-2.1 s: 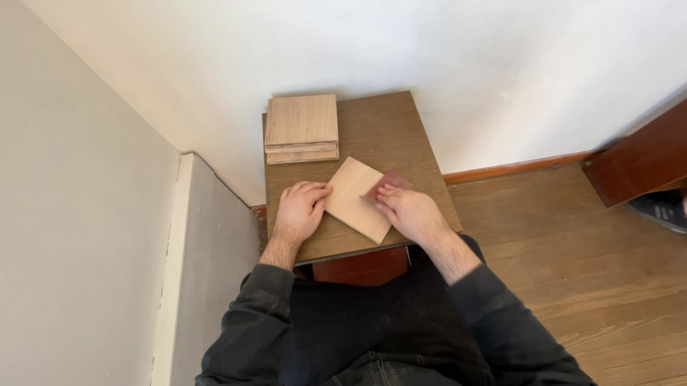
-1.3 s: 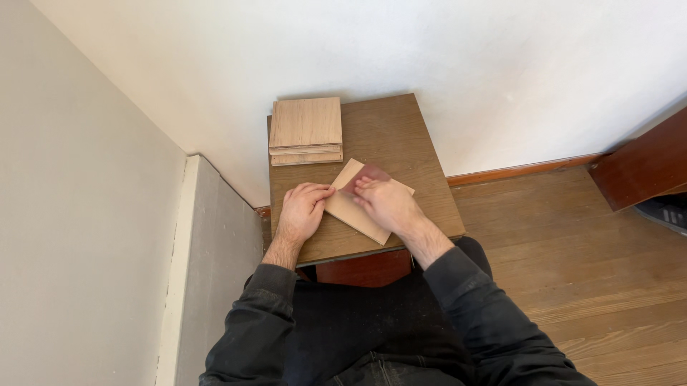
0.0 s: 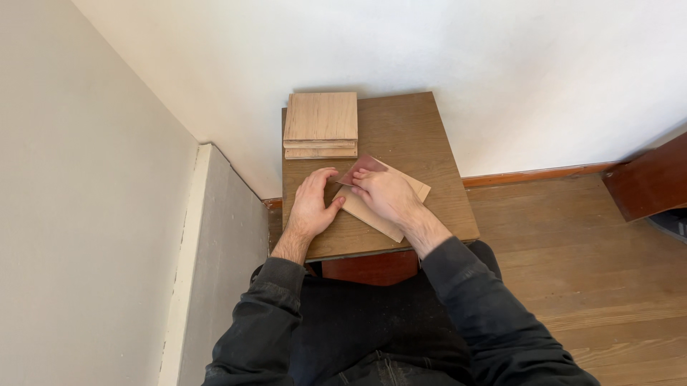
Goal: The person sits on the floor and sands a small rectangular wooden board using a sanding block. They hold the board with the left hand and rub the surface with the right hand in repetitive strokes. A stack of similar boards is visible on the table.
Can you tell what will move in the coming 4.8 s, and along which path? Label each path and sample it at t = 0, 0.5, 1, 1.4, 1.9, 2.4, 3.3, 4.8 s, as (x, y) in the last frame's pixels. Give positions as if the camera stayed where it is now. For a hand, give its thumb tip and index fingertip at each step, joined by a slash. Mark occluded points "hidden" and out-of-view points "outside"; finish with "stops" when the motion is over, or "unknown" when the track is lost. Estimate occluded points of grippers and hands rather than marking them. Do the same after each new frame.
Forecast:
reddish-brown sandpaper piece: (363, 174) (363, 168) (368, 161) (409, 181) (417, 202) (408, 217) (393, 170) (350, 187)
left hand: (343, 200)/(337, 172) (343, 200)/(336, 172) (342, 198)/(337, 174) (343, 198)/(340, 183) (350, 193)/(337, 195) (357, 210)/(344, 186) (354, 213)/(346, 187) (356, 216)/(320, 168)
right hand: (356, 188)/(354, 178) (354, 182)/(353, 174) (357, 173)/(356, 165) (400, 198)/(397, 187) (411, 223)/(408, 212) (402, 237)/(399, 226) (382, 184)/(381, 176) (342, 205)/(341, 197)

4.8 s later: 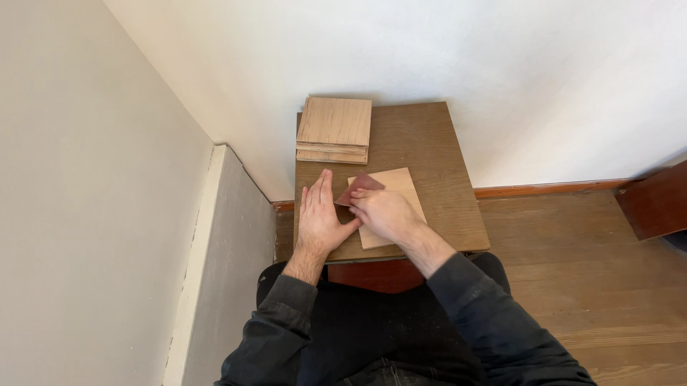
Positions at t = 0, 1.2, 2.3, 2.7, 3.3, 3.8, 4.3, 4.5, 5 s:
reddish-brown sandpaper piece: (360, 192) (383, 185) (393, 217) (365, 224) (372, 233) (383, 222) (408, 213) (398, 211) (422, 218)
left hand: (364, 221)/(331, 172) (365, 220)/(335, 174) (345, 207)/(356, 192) (344, 205)/(354, 191) (348, 208)/(355, 192) (362, 216)/(354, 190) (363, 211)/(353, 188) stops
right hand: (351, 209)/(350, 202) (375, 201)/(371, 194) (387, 237)/(385, 229) (361, 247)/(358, 238) (368, 258)/(365, 247) (377, 244)/(374, 232) (398, 230)/(396, 218) (382, 228)/(380, 215) (403, 236)/(401, 222)

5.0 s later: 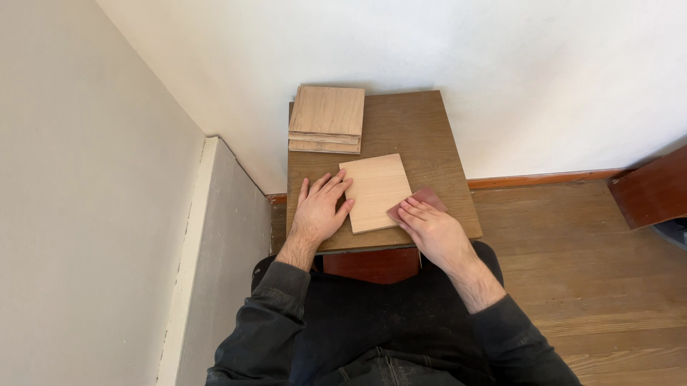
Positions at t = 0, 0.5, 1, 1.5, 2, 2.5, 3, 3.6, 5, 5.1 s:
reddish-brown sandpaper piece: (416, 209) (417, 220) (388, 208) (409, 180) (411, 198) (388, 185) (384, 162) (388, 160) (397, 180) (379, 180)
right hand: (397, 227)/(395, 213) (399, 242)/(396, 229) (372, 228)/(369, 214) (393, 191)/(390, 179) (394, 213)/(390, 200) (375, 205)/(369, 192) (369, 173)/(366, 162) (372, 170)/(369, 159) (380, 193)/(376, 181) (366, 196)/(362, 183)

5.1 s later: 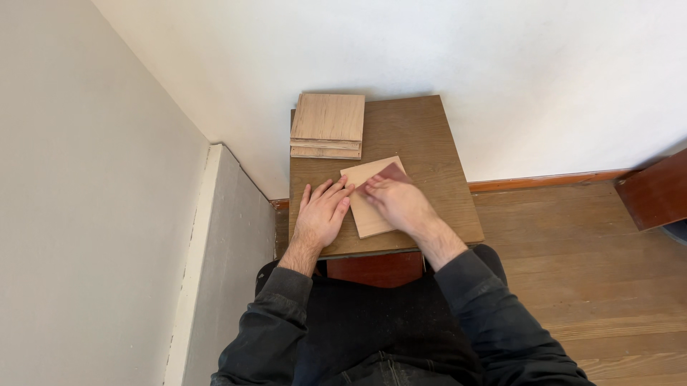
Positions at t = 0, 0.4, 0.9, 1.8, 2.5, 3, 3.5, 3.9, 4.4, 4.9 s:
reddish-brown sandpaper piece: (381, 183) (406, 200) (379, 208) (399, 194) (376, 213) (390, 200) (397, 200) (415, 205) (418, 210) (406, 214)
left hand: (347, 199)/(354, 187) (347, 198)/(354, 187) (347, 196)/(354, 186) (347, 197)/(354, 186) (347, 196)/(353, 186) (348, 197)/(354, 186) (350, 198)/(354, 187) (358, 208)/(354, 187) stops
right hand: (368, 200)/(365, 187) (391, 216)/(385, 206) (367, 229)/(361, 217) (383, 212)/(379, 200) (363, 233)/(358, 222) (376, 218)/(372, 208) (382, 218)/(378, 209) (401, 225)/(396, 213) (402, 227)/(398, 216) (390, 234)/(385, 221)

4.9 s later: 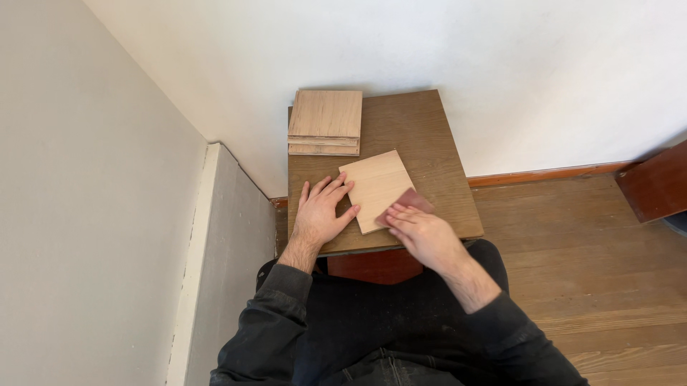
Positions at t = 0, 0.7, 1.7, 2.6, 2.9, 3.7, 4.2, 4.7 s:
reddish-brown sandpaper piece: (405, 211) (397, 193) (407, 179) (386, 167) (408, 189) (419, 201) (378, 169) (387, 166)
right hand: (389, 231)/(384, 218) (382, 212)/(378, 200) (396, 191)/(391, 180) (373, 182)/(369, 170) (393, 205)/(390, 191) (407, 219)/(404, 207) (366, 184)/(362, 174) (370, 179)/(368, 168)

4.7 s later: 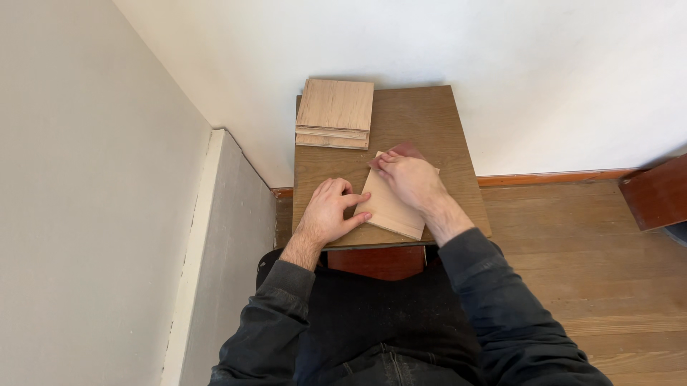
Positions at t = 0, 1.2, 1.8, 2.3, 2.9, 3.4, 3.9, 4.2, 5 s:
reddish-brown sandpaper piece: (396, 161) (387, 159) (384, 165) (408, 163) (419, 170) (423, 183) (406, 173) (407, 161) (405, 175)
right hand: (378, 174)/(376, 162) (372, 173)/(369, 161) (372, 181)/(368, 169) (392, 177)/(388, 165) (402, 180)/(401, 169) (406, 199)/(403, 186) (391, 186)/(389, 175) (390, 167)/(389, 157) (389, 190)/(388, 177)

